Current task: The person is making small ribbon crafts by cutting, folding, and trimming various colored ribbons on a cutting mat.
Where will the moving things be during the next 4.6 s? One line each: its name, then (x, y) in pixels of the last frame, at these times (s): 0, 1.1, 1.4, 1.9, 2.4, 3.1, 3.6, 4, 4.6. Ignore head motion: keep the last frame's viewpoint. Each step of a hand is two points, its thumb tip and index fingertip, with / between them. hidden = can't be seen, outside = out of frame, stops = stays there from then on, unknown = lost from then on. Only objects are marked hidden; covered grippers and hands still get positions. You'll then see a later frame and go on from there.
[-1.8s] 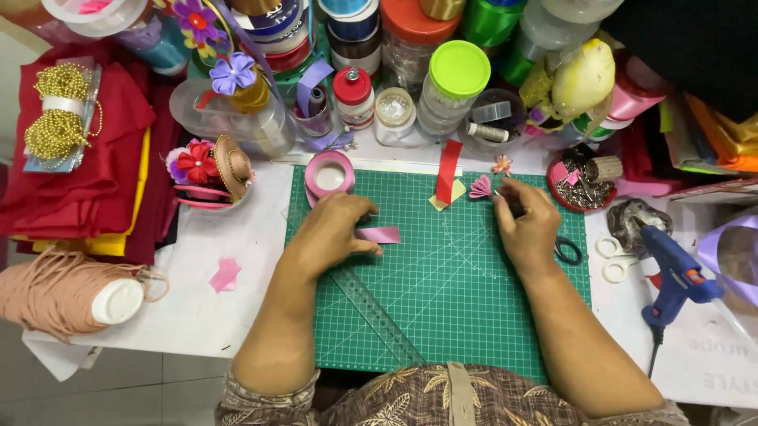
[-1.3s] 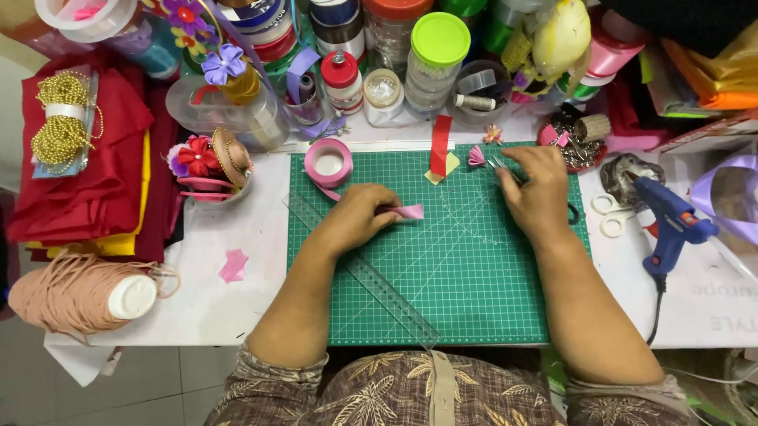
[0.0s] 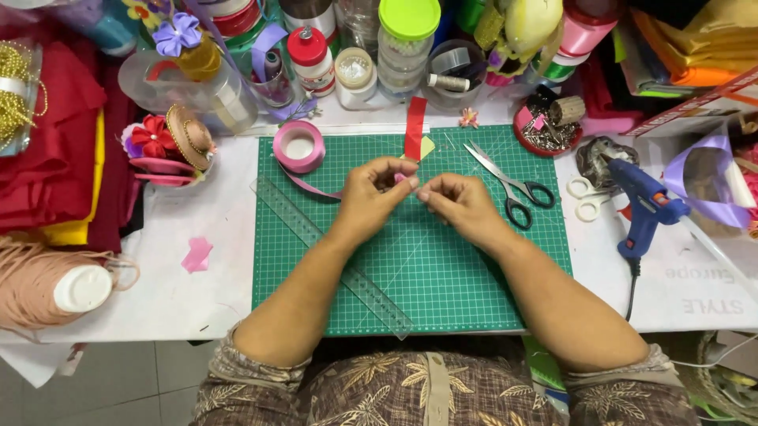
pleated pink ribbon petal: (402, 178) (356, 156) (356, 153) (348, 152) (340, 150) stops
needle with thin thread: (419, 187) (451, 137) (448, 138) (448, 140) (457, 141) (409, 181) stops
left hand: (419, 181)/(418, 166) (376, 150)/(379, 141) (377, 150)/(375, 139) (381, 167)/(380, 163) (397, 171)/(390, 173) (408, 176)/(423, 180) (412, 174)/(426, 179) (416, 174)/(417, 175) (412, 170)/(419, 175)
right hand: (422, 196)/(422, 196) (456, 141)/(454, 137) (451, 142)/(450, 137) (458, 146)/(455, 144) (463, 146)/(461, 143) (410, 183)/(409, 180) (411, 181)/(413, 178) (411, 180)/(415, 180) (407, 181)/(410, 184)

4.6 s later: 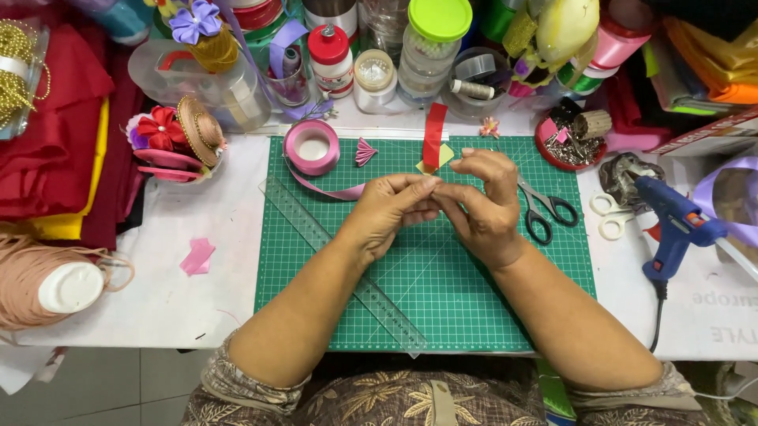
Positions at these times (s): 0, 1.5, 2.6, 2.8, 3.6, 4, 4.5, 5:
black-handled scissors: (531, 196) (531, 196) (531, 196) (531, 196) (531, 196) (531, 196) (531, 196) (531, 216)
needle with thin thread: (437, 187) (447, 185) (446, 189) (444, 188) (440, 174) (440, 187) (442, 189) (428, 166)
left hand: (435, 178)/(441, 184) (445, 184)/(451, 186) (446, 191)/(449, 180) (444, 188)/(448, 182) (427, 186)/(425, 181) (437, 196)/(442, 185) (439, 190)/(442, 190) (410, 166)/(419, 163)
right hand: (432, 188)/(435, 192) (450, 182)/(449, 175) (444, 190)/(435, 189) (445, 189)/(436, 189) (458, 165)/(454, 170) (446, 178)/(445, 182) (473, 161)/(465, 156) (545, 241)/(564, 230)

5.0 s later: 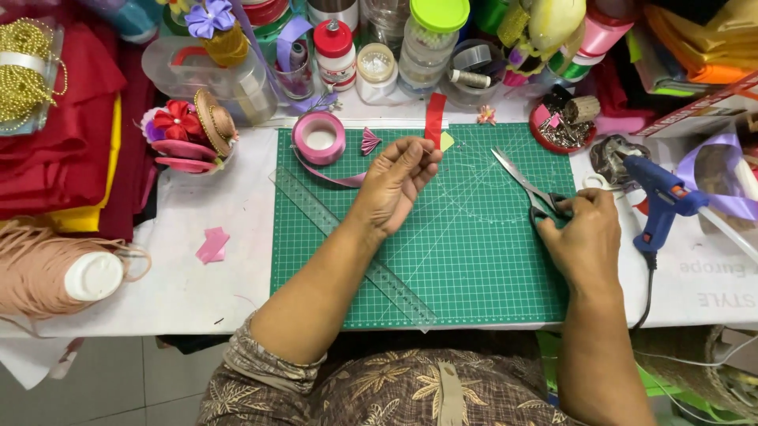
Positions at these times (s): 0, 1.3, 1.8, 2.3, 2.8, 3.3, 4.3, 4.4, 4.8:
black-handled scissors: (532, 193) (437, 229) (436, 227) (494, 209) (542, 205) stops
needle with thin thread: (436, 148) (431, 147) (430, 147) (414, 134) (439, 170) (469, 161) (571, 105) (538, 121) (482, 148)
left hand: (419, 148)/(427, 145) (422, 147)/(425, 141) (422, 147)/(427, 142) (402, 131)/(408, 130) (436, 173)/(439, 168) (379, 147)/(381, 144) (392, 141)/(394, 142) (372, 129)/(368, 128) (368, 137)/(360, 131)
right hand: (545, 220)/(561, 208) (430, 258)/(429, 279) (427, 255)/(426, 278) (477, 231)/(477, 248) (480, 191)/(490, 139) (478, 161)/(471, 164) (581, 102)/(575, 101) (540, 122)/(539, 117) (494, 154)/(489, 151)

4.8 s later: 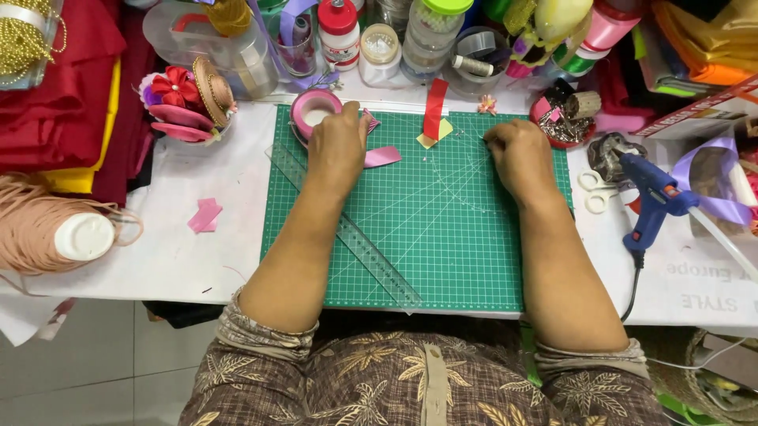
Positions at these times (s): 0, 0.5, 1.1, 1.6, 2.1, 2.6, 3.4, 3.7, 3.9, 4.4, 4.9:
pink ribbon roll: (315, 115) (315, 115) (317, 118) (324, 124) (323, 120) (338, 113) (346, 112) stops
small yellow template strip: (436, 133) (436, 133) (433, 138) (426, 144) (424, 159) (464, 147) (426, 138) (436, 152) (436, 161) stops
left hand: (367, 117)/(359, 112) (385, 146)/(375, 133) (393, 153)/(400, 151) (415, 141)/(424, 136) (401, 127)/(397, 103) (424, 139)/(421, 131) (431, 147)/(440, 131) (435, 157)/(448, 153) (437, 170)/(446, 174) (433, 163)/(437, 164) (436, 167)/(438, 162)
right hand: (493, 144)/(488, 141) (404, 198)/(405, 193) (437, 165)/(427, 146) (426, 152)/(430, 137) (431, 162)/(437, 156) (475, 140)/(458, 130) (430, 148)/(436, 142) (440, 149)/(441, 130) (436, 159)/(437, 151) (450, 152)/(451, 151) (449, 149)/(448, 149)

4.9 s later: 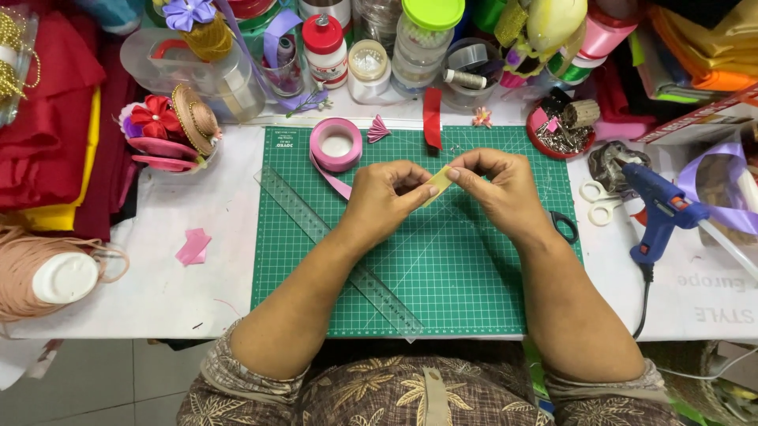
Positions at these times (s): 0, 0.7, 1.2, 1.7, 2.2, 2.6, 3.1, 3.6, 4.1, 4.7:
black-handled scissors: (560, 224) (560, 224) (560, 224) (560, 224) (539, 214) (545, 229) (538, 292) (467, 268) (462, 252) (464, 249)
small yellow template strip: (437, 185) (436, 187) (435, 192) (433, 194) (416, 177) (411, 180) (411, 180) (417, 189) (416, 183) (422, 190)
left hand: (432, 189)/(434, 183) (435, 192)/(435, 185) (429, 199)/(433, 161) (425, 200)/(437, 197) (412, 184)/(415, 143) (407, 188)/(402, 124) (406, 189)/(405, 126) (412, 197)/(416, 138) (411, 189)/(413, 135) (414, 198)/(422, 148)
right hand: (445, 170)/(444, 170) (444, 171)/(443, 171) (444, 176)/(442, 175) (441, 178)/(439, 176) (553, 241)/(561, 226) (570, 255)/(590, 249) (550, 320)/(550, 322) (484, 296)/(485, 287) (484, 277)/(487, 273) (488, 272)/(490, 267)

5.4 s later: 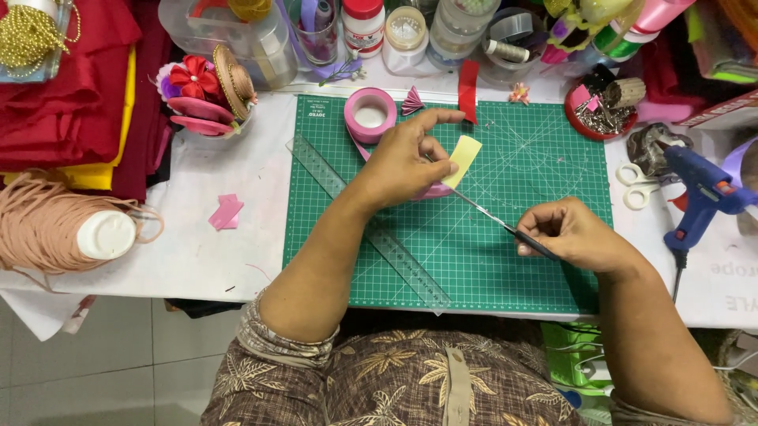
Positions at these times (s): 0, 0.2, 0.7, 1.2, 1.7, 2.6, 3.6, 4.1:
pink ribbon roll: (371, 115) (371, 115) (370, 115) (371, 115) (370, 116) (370, 116) (392, 140) (399, 161)
black-handled scissors: (501, 224) (501, 223) (501, 223) (503, 223) (502, 226) (489, 253) stops
small yellow template strip: (462, 161) (462, 160) (462, 162) (462, 161) (462, 160) (470, 175) (483, 174) (449, 293)
short pink ribbon piece: hidden hidden hidden hidden hidden (467, 159) (460, 176) (460, 176)
left hand: (453, 169)/(463, 119) (455, 168)/(463, 117) (455, 170)/(465, 121) (456, 168)/(464, 121) (456, 167)/(463, 122) (465, 182)/(470, 144) (469, 246)/(474, 246) (457, 312)/(456, 314)
right hand: (518, 244)/(523, 248) (517, 246)/(525, 249) (516, 246)/(530, 248) (517, 242)/(533, 249) (525, 244)/(525, 251) (478, 167)/(484, 159) (499, 168)/(503, 159) (443, 272)/(443, 270)

